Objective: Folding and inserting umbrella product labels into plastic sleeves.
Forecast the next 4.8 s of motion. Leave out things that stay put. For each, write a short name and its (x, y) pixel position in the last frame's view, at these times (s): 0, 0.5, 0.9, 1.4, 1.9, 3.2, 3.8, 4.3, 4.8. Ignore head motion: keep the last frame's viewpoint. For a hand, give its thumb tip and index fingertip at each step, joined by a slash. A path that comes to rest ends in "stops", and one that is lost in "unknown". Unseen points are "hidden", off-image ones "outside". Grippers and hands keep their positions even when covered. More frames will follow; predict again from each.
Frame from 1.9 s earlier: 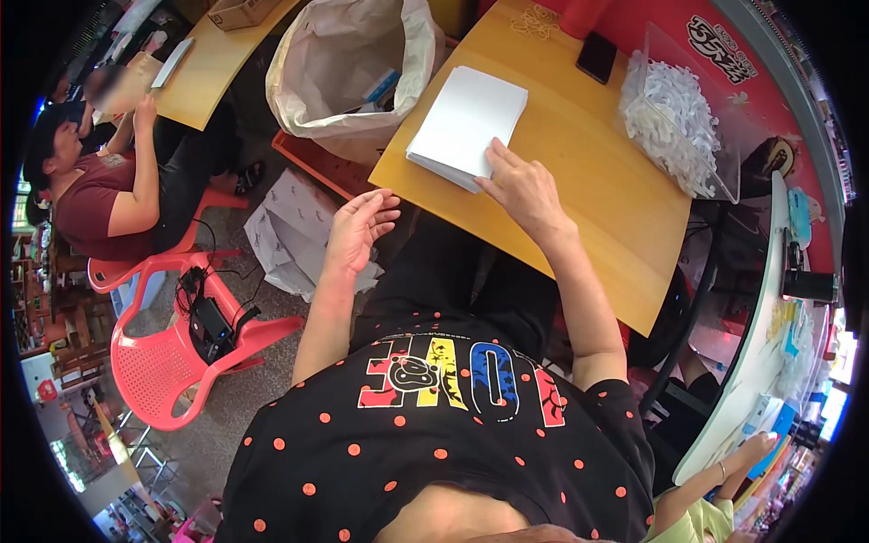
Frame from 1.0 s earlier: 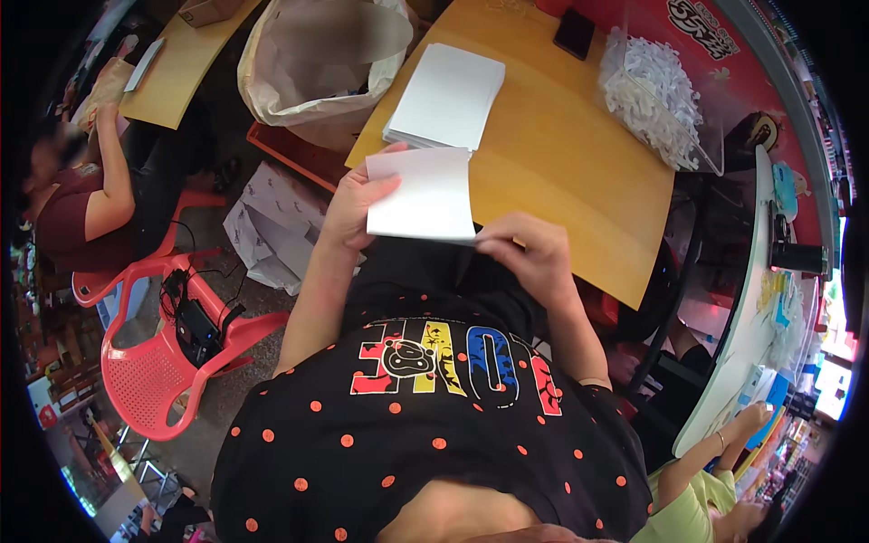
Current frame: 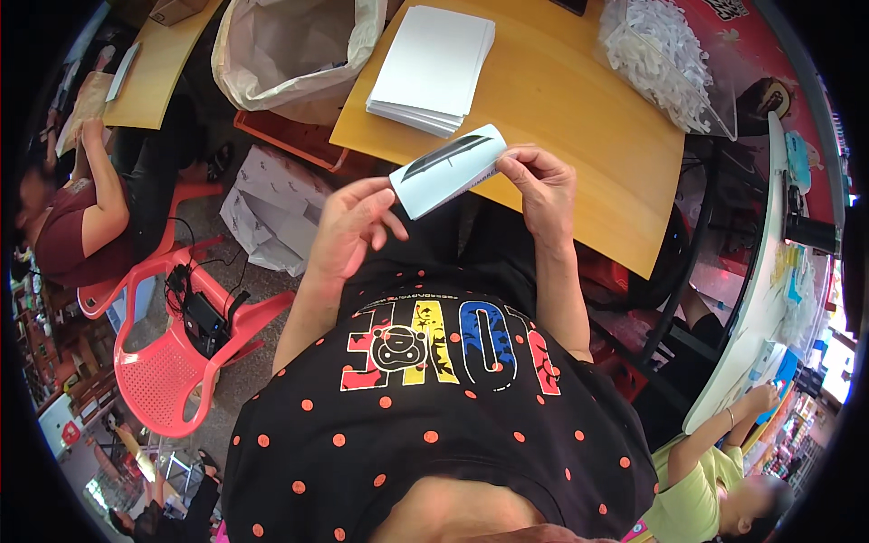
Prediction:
printed umbrella paper label: (447, 171) (445, 164) (443, 164) (444, 163) (443, 164) (433, 154) (445, 137) stops
left hand: (391, 199)/(400, 185) (415, 197)/(426, 182) (419, 190)/(424, 179) (413, 180)/(427, 171) (408, 175)/(429, 167) (417, 170)/(425, 160) (432, 161)/(434, 142) stops

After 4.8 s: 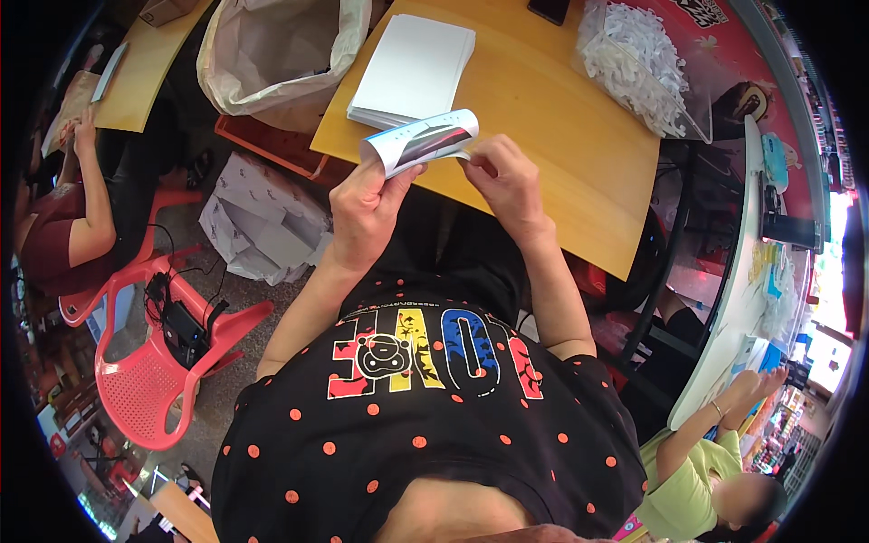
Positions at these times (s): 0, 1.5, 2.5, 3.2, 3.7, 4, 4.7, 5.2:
printed umbrella paper label: (422, 143) (422, 155) (415, 139) (425, 133) (438, 137) (443, 140) (439, 158) (305, 27)
left hand: (411, 168)/(412, 147) (405, 184)/(408, 165) (381, 151)/(393, 145) (397, 140)/(409, 137) (416, 148)/(424, 143) (437, 150)/(434, 142) (392, 156)/(396, 159) (262, 84)/(276, 75)
right hand: (469, 163)/(474, 157) (471, 161)/(472, 162) (708, 89)/(717, 83) (484, 137)/(490, 138) (455, 149)/(460, 134) (460, 152)/(463, 139) (480, 163)/(478, 171) (464, 116)/(461, 107)

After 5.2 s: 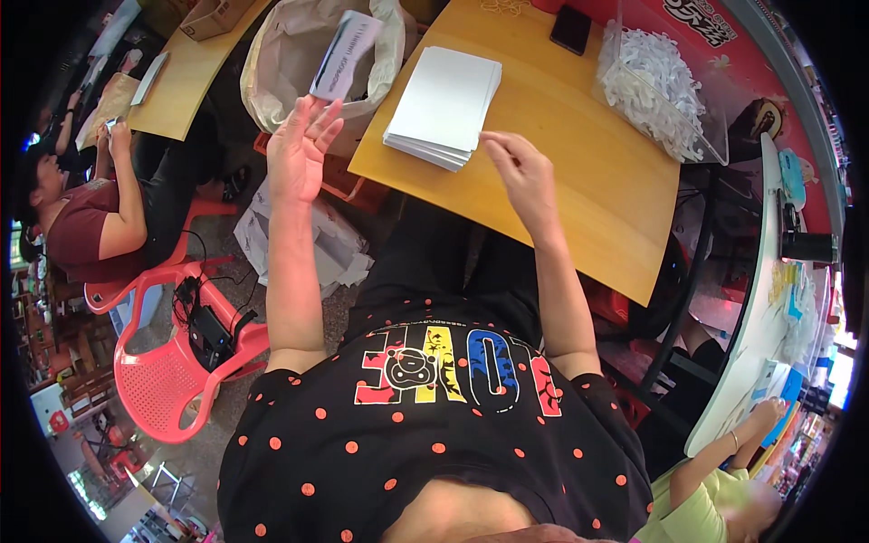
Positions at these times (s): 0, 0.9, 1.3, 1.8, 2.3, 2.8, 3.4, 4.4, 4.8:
printed umbrella paper label: (445, 98) (440, 105) (416, 182) (446, 189) (461, 184) (465, 179) (460, 179) (453, 187) (453, 186)
left hand: (305, 107)/(318, 100) (368, 160)/(386, 161) (380, 169)/(388, 143) (407, 211)/(436, 213) (418, 196)/(429, 191) (434, 204)/(437, 195) (426, 195)/(438, 189) (417, 188)/(440, 190) (423, 195)/(439, 191)
right hand: (491, 145)/(488, 137) (467, 155)/(465, 149) (476, 228)/(473, 212) (488, 179)/(486, 178) (507, 186)/(510, 181) (507, 178)/(511, 177) (499, 180)/(506, 177) (493, 189)/(503, 190) (491, 189)/(500, 188)

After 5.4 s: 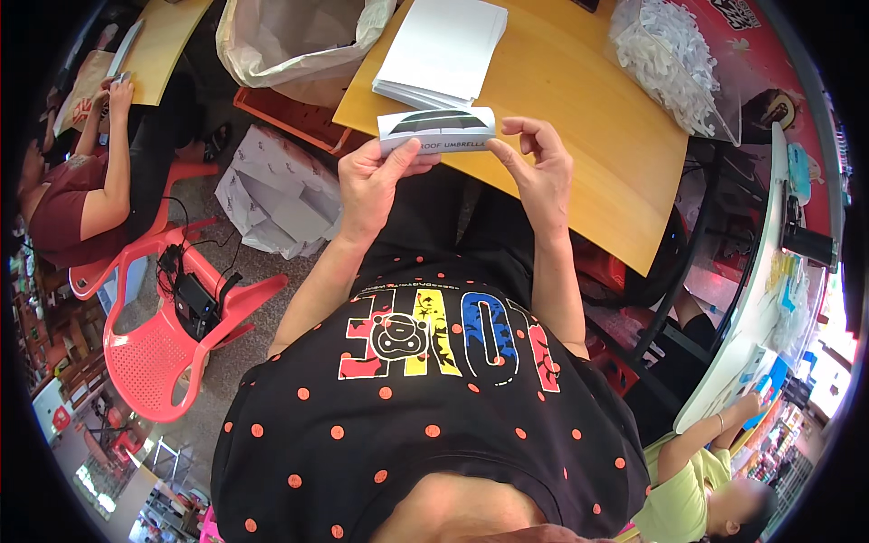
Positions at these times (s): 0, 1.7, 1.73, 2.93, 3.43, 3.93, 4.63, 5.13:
printed umbrella paper label: (436, 130) (441, 129) (441, 129) (439, 139) (445, 134) (430, 122) (443, 106) (446, 115)
white adhesive backing strip: hidden (480, 143) (480, 143) (479, 153) (487, 156) (618, 56) hidden hidden
left hand: (413, 143)/(424, 137) (430, 158)/(428, 139) (431, 158)/(428, 139) (423, 170)/(424, 151) (425, 162)/(426, 143) (415, 143)/(420, 128) (407, 105)/(423, 106) (416, 119)/(428, 117)
right hand: (492, 146)/(504, 134) (493, 149)/(495, 147) (493, 149)/(495, 147) (493, 160)/(498, 167) (483, 171)/(494, 149) (686, 88)/(685, 81) (499, 118)/(512, 111) (491, 122)/(491, 109)

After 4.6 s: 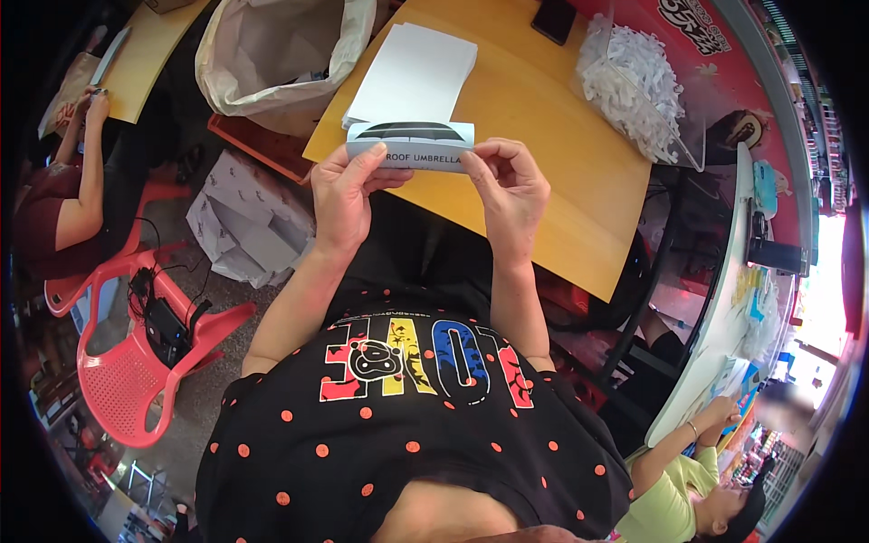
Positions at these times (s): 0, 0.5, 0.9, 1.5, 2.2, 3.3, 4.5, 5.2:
printed umbrella paper label: (410, 145) (414, 153) (429, 159) (423, 157) (446, 171) (447, 159) (305, 69) (305, 69)
left hand: (376, 146)/(391, 146) (384, 160)/(396, 157) (421, 170)/(420, 160) (380, 156)/(397, 157) (390, 179)/(393, 180) (394, 185)/(391, 183) (289, 112)/(297, 103) (312, 175)/(322, 169)
right hand: (463, 159)/(476, 152) (456, 162)/(456, 149) (447, 170)/(451, 156) (478, 166)/(464, 171) (483, 174)/(483, 191) (489, 166)/(488, 174) (494, 167)/(487, 157) (441, 143)/(433, 126)

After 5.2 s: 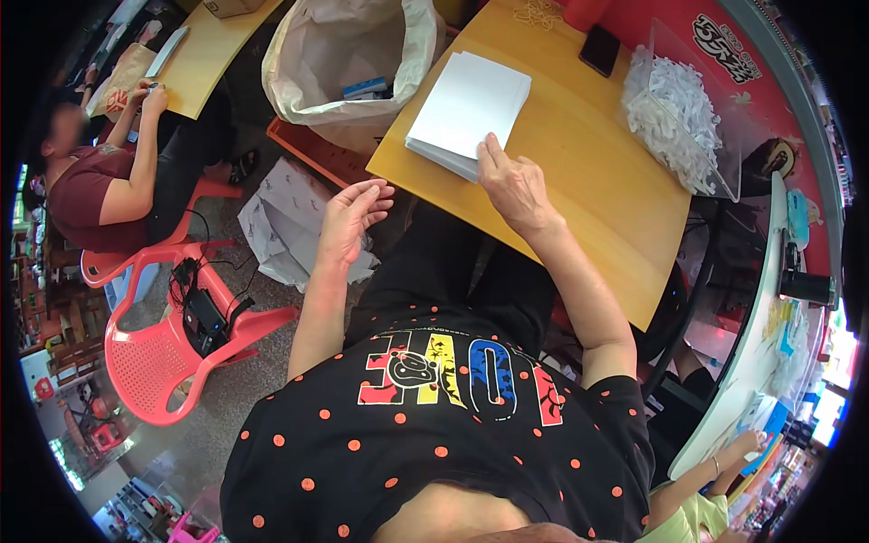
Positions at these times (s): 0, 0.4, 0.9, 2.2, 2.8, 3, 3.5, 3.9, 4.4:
printed umbrella paper label: (471, 107) (463, 106) (442, 194) (497, 207) (493, 201) (491, 200) (485, 203) stops
left hand: (373, 188)/(382, 183) (383, 177)/(403, 178) (417, 195)/(425, 167) (466, 228)/(477, 216) (463, 213)/(474, 207) (461, 211)/(472, 206) (457, 208)/(467, 203) (446, 201)/(463, 203) (445, 203)/(461, 205)
right hand: (496, 169)/(490, 151) (503, 163)/(498, 151) (506, 236)/(504, 231) (543, 211)/(545, 209) (537, 205)/(546, 190) (534, 205)/(542, 188) (530, 212)/(529, 208) (525, 212)/(523, 210) (523, 214)/(521, 210)

